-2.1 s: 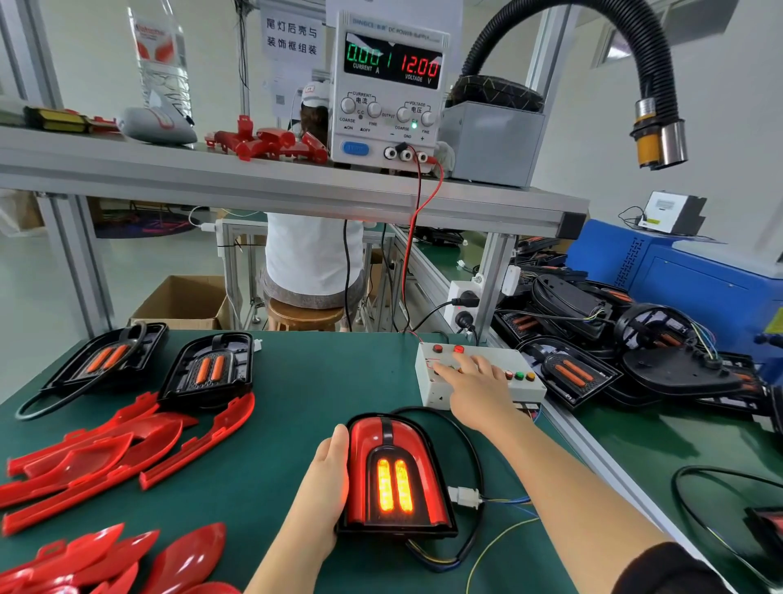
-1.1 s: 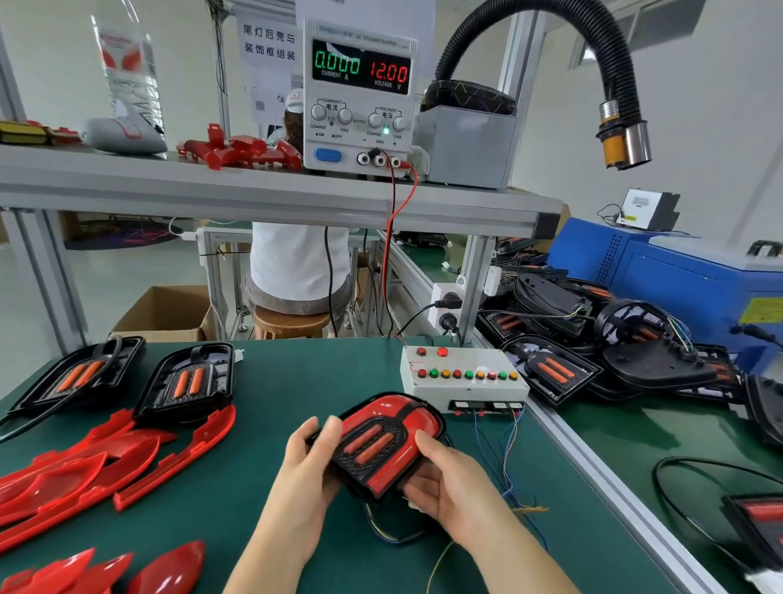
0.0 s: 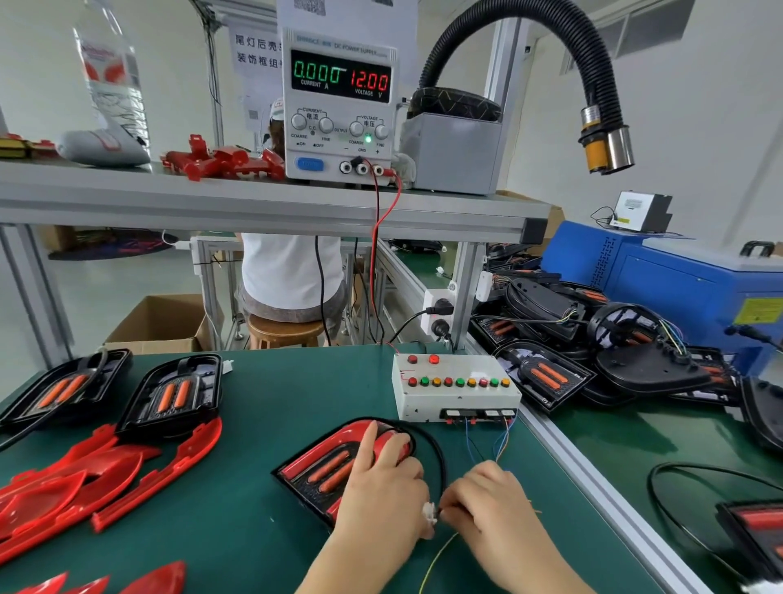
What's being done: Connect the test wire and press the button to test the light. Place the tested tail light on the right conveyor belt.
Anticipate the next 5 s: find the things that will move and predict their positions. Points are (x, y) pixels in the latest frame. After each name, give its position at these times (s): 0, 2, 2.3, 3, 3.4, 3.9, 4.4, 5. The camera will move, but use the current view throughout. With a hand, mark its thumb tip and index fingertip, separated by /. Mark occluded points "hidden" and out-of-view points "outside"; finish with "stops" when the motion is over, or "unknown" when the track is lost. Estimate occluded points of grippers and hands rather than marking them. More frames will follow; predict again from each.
assembled red and black tail light: (330, 468) (411, 452) (620, 421) outside outside outside hidden hidden
black tail light base with orange strips: (172, 396) (172, 396) (172, 396) (172, 396) (172, 396) (172, 396) (164, 383) (267, 385)
test wires with white connector: (434, 513) (495, 501) stops
right hand: (436, 539)/(443, 524) (436, 463)/(439, 425) (636, 433)/(641, 405) outside outside outside (503, 456)/(478, 407) (377, 482)/(371, 462)

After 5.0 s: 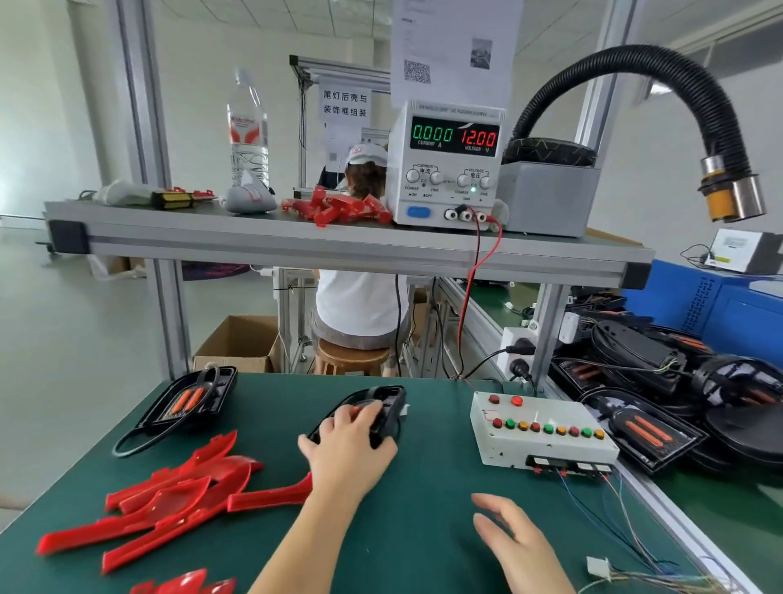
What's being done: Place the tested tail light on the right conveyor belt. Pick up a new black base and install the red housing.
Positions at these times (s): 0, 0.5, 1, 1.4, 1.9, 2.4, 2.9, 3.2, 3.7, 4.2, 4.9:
black tail light base with orange strips: (365, 414) (465, 545) (464, 583) outside outside outside outside outside stops
curved red housing piece: (272, 496) (272, 496) (315, 475) (344, 447) (492, 542) (497, 543) (499, 537) (501, 545) (501, 549) (487, 547) (486, 546)
left hand: (389, 434)/(377, 398) outside/(470, 520) (301, 478)/(281, 479) (335, 454)/(331, 438) (472, 527)/(476, 524) (478, 526)/(480, 512) (470, 516)/(476, 514) (479, 528)/(480, 519) (477, 538)/(486, 518) (469, 511)/(434, 531) (437, 514)/(465, 483)
right hand: (472, 527)/(465, 504) (499, 485)/(503, 497) (521, 569)/(513, 561) (518, 564)/(505, 570) (515, 563)/(490, 541) (525, 556)/(502, 534) (526, 551)/(499, 527) (524, 551)/(499, 530) (523, 549)/(499, 537) (519, 545)/(504, 535) (525, 540)/(510, 532)

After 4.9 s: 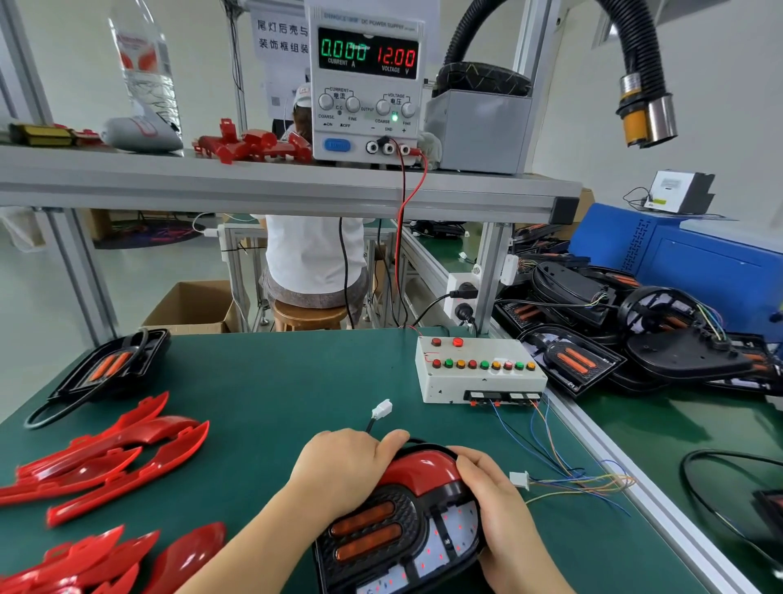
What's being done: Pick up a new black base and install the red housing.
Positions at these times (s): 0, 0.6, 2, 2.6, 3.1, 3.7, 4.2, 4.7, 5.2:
black tail light base with orange strips: (396, 524) (404, 530) (398, 533) (399, 534) (401, 536) (405, 544) (390, 532) (387, 512) (388, 509)
curved red housing piece: (410, 472) (414, 475) (410, 481) (411, 481) (407, 484) (423, 493) (390, 483) (386, 469) (384, 467)
bunch of red housing pieces: (116, 562) (116, 562) (116, 562) (116, 562) (116, 562) (116, 562) (116, 562) outside (111, 524)
left hand: (371, 449)/(399, 419) (368, 451)/(395, 409) (371, 457)/(390, 436) (356, 464)/(397, 424) (400, 446)/(373, 475) (407, 466)/(424, 442) (378, 393)/(389, 449) (207, 583)/(186, 531) (268, 493)/(263, 450)
right hand: (450, 463)/(437, 458) (441, 448)/(427, 470) (433, 463)/(424, 475) (431, 453)/(416, 464) (427, 491)/(420, 470) (435, 502)/(421, 488) (438, 469)/(416, 476) (443, 479)/(421, 474) (441, 477)/(413, 475)

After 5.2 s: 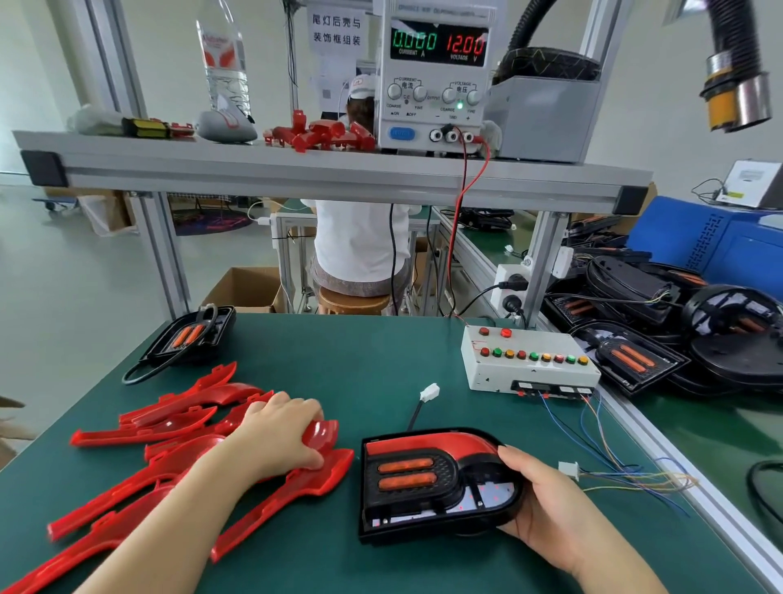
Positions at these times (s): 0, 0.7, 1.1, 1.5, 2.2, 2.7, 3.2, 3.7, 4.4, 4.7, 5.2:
black tail light base with orange strips: (438, 483) (436, 491) (458, 494) (438, 478) (434, 484) (434, 482) (433, 488) (445, 472) (451, 472) (441, 457) (447, 466)
curved red housing piece: (434, 443) (432, 447) (379, 446) (439, 443) (429, 443) (429, 443) (429, 442) (441, 427) (442, 422) (424, 411) (422, 426)
curved red housing piece: (291, 492) (338, 392) (445, 454) (468, 489) (479, 501) (484, 500) (487, 503) (452, 501) (468, 501) (469, 478) (482, 493)
bunch of red housing pieces: (208, 463) (225, 465) stops
left hand: (327, 457)/(321, 419) (343, 387)/(338, 388) (459, 466)/(448, 398) (493, 507)/(482, 447) (500, 517)/(485, 454) (486, 508)/(473, 486) (480, 507)/(464, 486) (389, 457)/(350, 419) (427, 522)/(416, 475) (449, 549)/(423, 463) (466, 567)/(422, 443)
right hand: (492, 457)/(462, 454) (496, 445)/(462, 453) (499, 473)/(460, 471) (506, 458)/(457, 474) (505, 461)/(459, 469) (492, 468)/(466, 456) (489, 469)/(464, 454) (494, 476)/(476, 451) (513, 452)/(489, 424) (494, 466)/(461, 442) (481, 494)/(466, 454)

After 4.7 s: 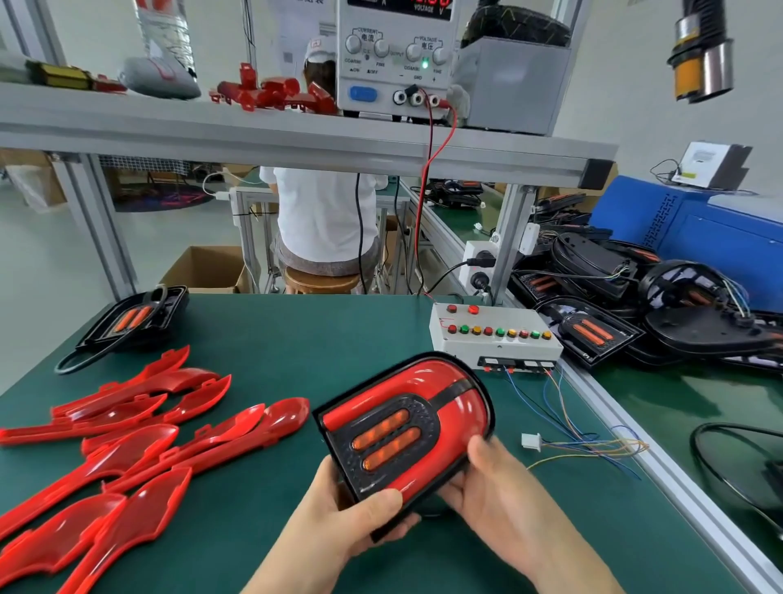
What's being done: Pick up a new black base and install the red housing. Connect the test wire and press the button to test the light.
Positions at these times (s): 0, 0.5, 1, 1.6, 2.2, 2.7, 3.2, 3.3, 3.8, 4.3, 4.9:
black tail light base with orange strips: (404, 438) (411, 447) (426, 497) (395, 442) (395, 442) (395, 442) (395, 442) (395, 442) (395, 442) (395, 442) (402, 442)
curved red housing piece: (389, 391) (387, 406) (385, 466) (360, 417) (360, 417) (360, 417) hidden hidden hidden hidden (372, 419)
curved red housing piece: (434, 456) (447, 470) (461, 477) (414, 448) (414, 448) (414, 448) (414, 448) (414, 448) (414, 448) (414, 448) (438, 440)
test wires with white connector: (531, 441) (531, 441) (531, 441) (531, 440) (487, 394) (461, 376) (453, 386) (452, 386) (448, 394) (448, 395) (466, 405)
left hand: (412, 530)/(388, 443) (429, 545)/(387, 423) (365, 412)/(374, 413) (375, 396)/(366, 393) (345, 320)/(343, 304) (434, 370)/(445, 369) (427, 379)/(448, 374) (429, 381)/(448, 375) (442, 387)/(454, 387) (438, 388)/(445, 371) (388, 407)/(382, 434)
right hand: (458, 444)/(427, 421) (445, 472)/(431, 432) (447, 468)/(431, 451) (523, 422)/(530, 403) (492, 393)/(485, 387) (468, 380)/(463, 376) (462, 385)/(457, 378) (461, 385)/(456, 378) (454, 392)/(450, 391) (457, 392)/(451, 389) (486, 403)/(470, 401)

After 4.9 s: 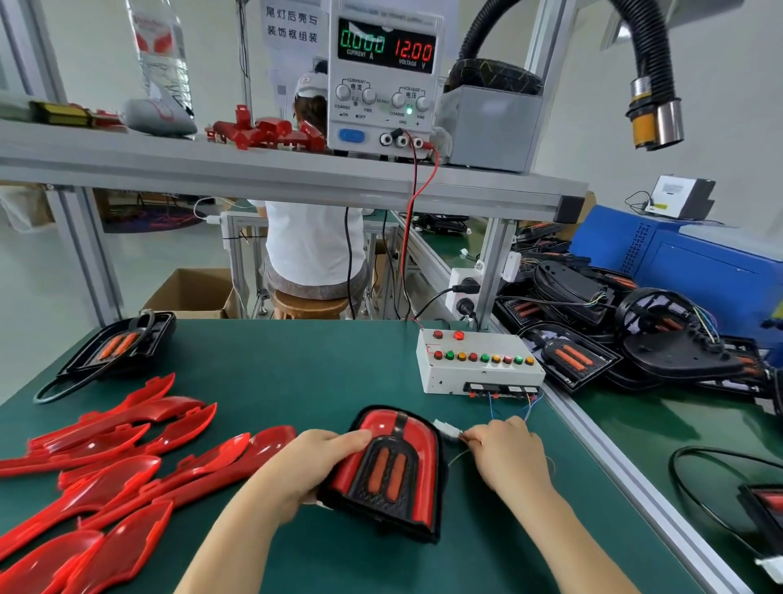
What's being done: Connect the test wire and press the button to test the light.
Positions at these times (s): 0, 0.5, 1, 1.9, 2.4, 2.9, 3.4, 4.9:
black tail light base with orange strips: (387, 472) (381, 455) (394, 460) (393, 464) (394, 465) (393, 464) (392, 466) (391, 477)
curved red housing piece: (358, 447) (351, 441) (360, 450) (358, 450) (360, 450) (358, 449) (359, 450) (353, 494)
curved red housing piece: (423, 468) (413, 450) (428, 451) (427, 455) (428, 455) (428, 455) (428, 456) (425, 465)
test wires with white connector: (451, 431) (446, 419) (446, 419) (446, 419) (446, 419) (446, 419) (446, 419) (447, 412)
left hand: (374, 435)/(368, 463) (354, 426)/(342, 433) (351, 433)/(351, 433) (351, 435)/(360, 436) (352, 432)/(359, 434) (352, 434)/(361, 437) (352, 432)/(358, 433) (416, 388)/(414, 364)
right hand: (471, 429)/(456, 427) (466, 377)/(454, 354) (459, 376)/(439, 344) (480, 376)/(461, 344) (533, 382)/(527, 348) (535, 381)/(521, 350) (494, 373)/(460, 345) (448, 417)/(455, 418)

